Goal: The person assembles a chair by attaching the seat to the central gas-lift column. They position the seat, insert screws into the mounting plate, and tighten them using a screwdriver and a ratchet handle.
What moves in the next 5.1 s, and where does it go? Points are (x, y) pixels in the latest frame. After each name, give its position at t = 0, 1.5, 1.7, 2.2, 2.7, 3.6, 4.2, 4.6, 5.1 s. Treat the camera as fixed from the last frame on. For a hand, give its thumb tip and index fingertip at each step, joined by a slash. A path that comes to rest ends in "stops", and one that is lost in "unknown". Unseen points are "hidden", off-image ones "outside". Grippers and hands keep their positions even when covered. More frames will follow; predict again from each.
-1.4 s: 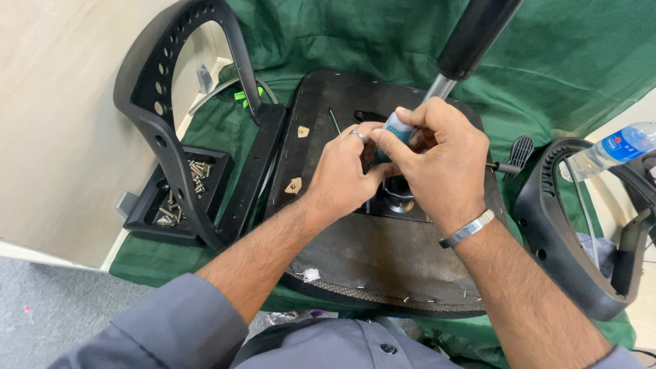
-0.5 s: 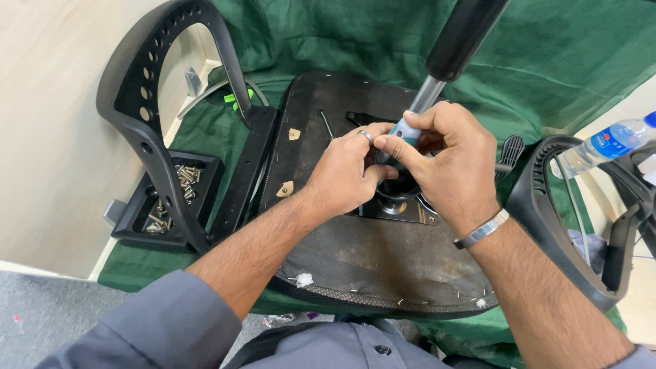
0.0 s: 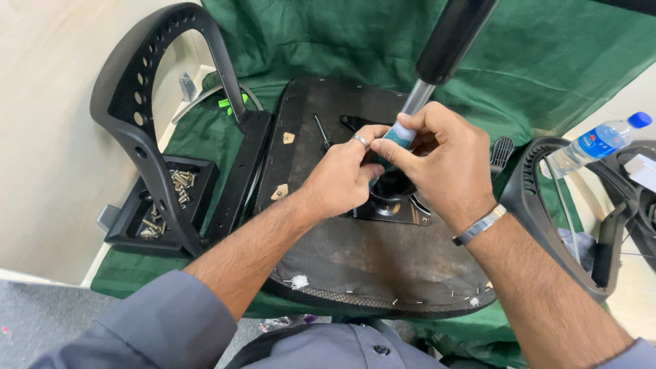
teal-handled screwdriver: (387, 150) (381, 137) (360, 172) (314, 207) (333, 204) stops
brass screw: hidden (321, 188) (321, 188) (324, 183) (345, 176) (460, 214) (443, 212) (439, 214) (450, 215)
left hand: (379, 168)/(394, 128) (299, 177)/(294, 158) (292, 191)/(290, 173) (321, 183)/(319, 167) (348, 176)/(346, 177) (417, 229)/(418, 206) (419, 231)/(423, 212) (417, 235)/(422, 215) (406, 228)/(406, 206)
right hand: (379, 143)/(406, 127) (394, 134)/(441, 126) (366, 186)/(400, 199) (319, 241)/(339, 237) (400, 232)/(414, 238) (457, 215)/(458, 205) (444, 214)/(442, 204) (440, 216)/(438, 205) (458, 219)/(468, 190)

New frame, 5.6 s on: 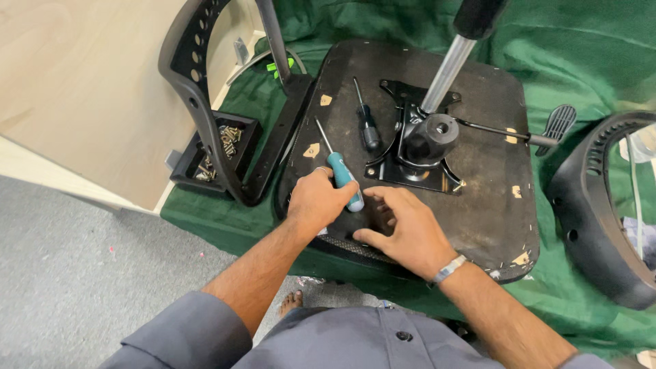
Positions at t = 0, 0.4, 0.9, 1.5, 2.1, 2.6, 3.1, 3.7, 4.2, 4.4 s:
teal-handled screwdriver: (337, 164) (347, 154) (533, 175) (536, 135) (528, 129) (526, 127) (519, 122) (524, 146) (522, 150) (520, 152)
left hand: (354, 186)/(335, 182) (372, 171)/(379, 179) (462, 193)/(454, 171) (467, 180)/(464, 173) (465, 179)/(462, 172) (465, 178)/(464, 171) (461, 180)/(462, 171) (460, 181)/(465, 172) stops
right hand: (360, 236)/(369, 193) (377, 195)/(388, 170) (545, 160)/(581, 140) (535, 131)/(612, 74) (525, 127)/(598, 66) (523, 126)/(595, 63) (519, 101)/(568, 68) (536, 124)/(586, 99) (522, 155)/(596, 105) (522, 156)/(596, 105)

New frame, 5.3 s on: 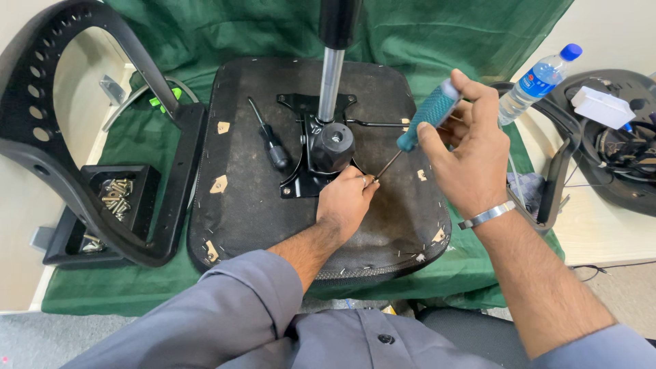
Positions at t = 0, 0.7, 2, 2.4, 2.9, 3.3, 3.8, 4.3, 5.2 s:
teal-handled screwdriver: (413, 135) (399, 133) (439, 159) (421, 146) (386, 153) (338, 161) (442, 148) (436, 154) (448, 131)
brass screw: (374, 181) (374, 181) (344, 183) (341, 185) (345, 185) (350, 184) (357, 182) (374, 178) (378, 182)
left hand: (376, 185)/(372, 181) (376, 185)/(371, 180) (343, 192)/(341, 189) (341, 191)/(338, 188) (344, 191)/(341, 189) (342, 198)/(340, 189) (356, 188)/(355, 184) (370, 183)/(369, 181) (372, 186)/(374, 184)
right hand: (421, 126)/(457, 76) (404, 122)/(428, 77) (451, 140)/(497, 120) (425, 141)/(468, 107) (369, 160)/(395, 119) (335, 177)/(336, 142) (445, 131)/(504, 100) (435, 143)/(494, 103) (450, 117)/(514, 74)

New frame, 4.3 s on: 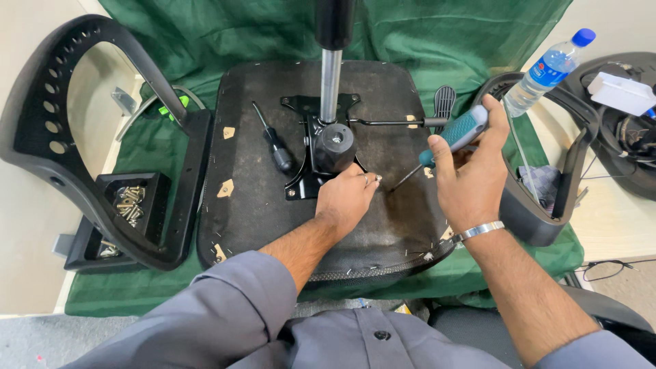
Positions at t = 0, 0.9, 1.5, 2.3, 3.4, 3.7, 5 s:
teal-handled screwdriver: (436, 153) (446, 129) (436, 136) (423, 136) (414, 131) (416, 131) (418, 135)
right hand: (435, 142)/(492, 98) (448, 116)/(510, 69) (437, 121)/(496, 77) (427, 118)/(466, 84) (412, 111)/(453, 88) (415, 111)/(453, 88) (421, 118)/(455, 93)

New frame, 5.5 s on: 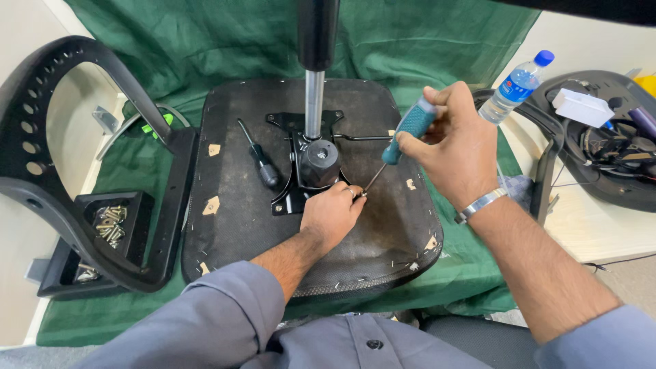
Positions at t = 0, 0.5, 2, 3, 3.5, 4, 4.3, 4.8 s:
teal-handled screwdriver: (397, 148) (396, 148) (398, 135) (406, 140) (411, 140) (411, 147) (407, 145) (398, 150)
left hand: (363, 200)/(358, 193) (365, 207)/(358, 172) (405, 146)/(403, 115) (404, 154)/(414, 124) (410, 160)/(411, 137) (411, 168)/(413, 145) (407, 164)/(410, 131) (399, 174)/(391, 152)
right hand: (396, 133)/(431, 103) (395, 130)/(431, 105) (409, 120)/(418, 95) (412, 124)/(433, 105) (422, 128)/(434, 102) (414, 127)/(460, 121) (421, 137)/(427, 108) (411, 135)/(440, 119)

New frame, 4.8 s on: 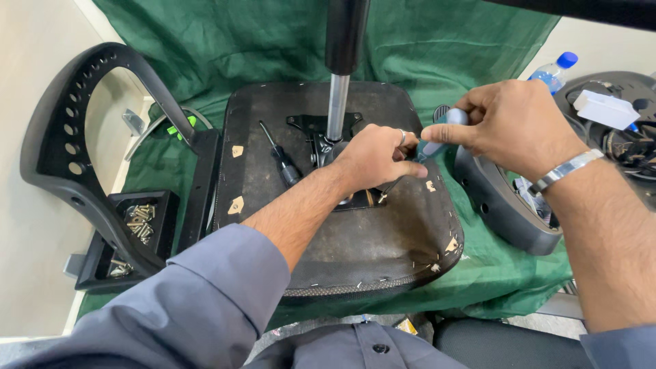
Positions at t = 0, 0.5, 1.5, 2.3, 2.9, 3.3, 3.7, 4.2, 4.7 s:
teal-handled screwdriver: (423, 153) (425, 151) (423, 152) (422, 153) (434, 187) (409, 193) stops
black-handled screwdriver: (279, 154) (279, 154) (279, 154) (279, 154) (279, 154) (284, 163) (315, 174) (435, 181) (430, 161)
left hand: (423, 178)/(415, 155) (419, 171)/(420, 151) (419, 168)/(417, 153) (411, 165)/(422, 152) (305, 167)/(280, 161) (298, 182)/(291, 186) (331, 197)/(331, 190) (387, 207)/(373, 181) (416, 181)/(414, 154)
right hand: (437, 138)/(468, 123) (443, 127)/(470, 114) (434, 126)/(451, 105) (430, 134)/(438, 111) (449, 208)/(464, 205) (418, 206)/(431, 208) (375, 205)/(378, 166) (431, 167)/(470, 151) (423, 136)/(467, 119)

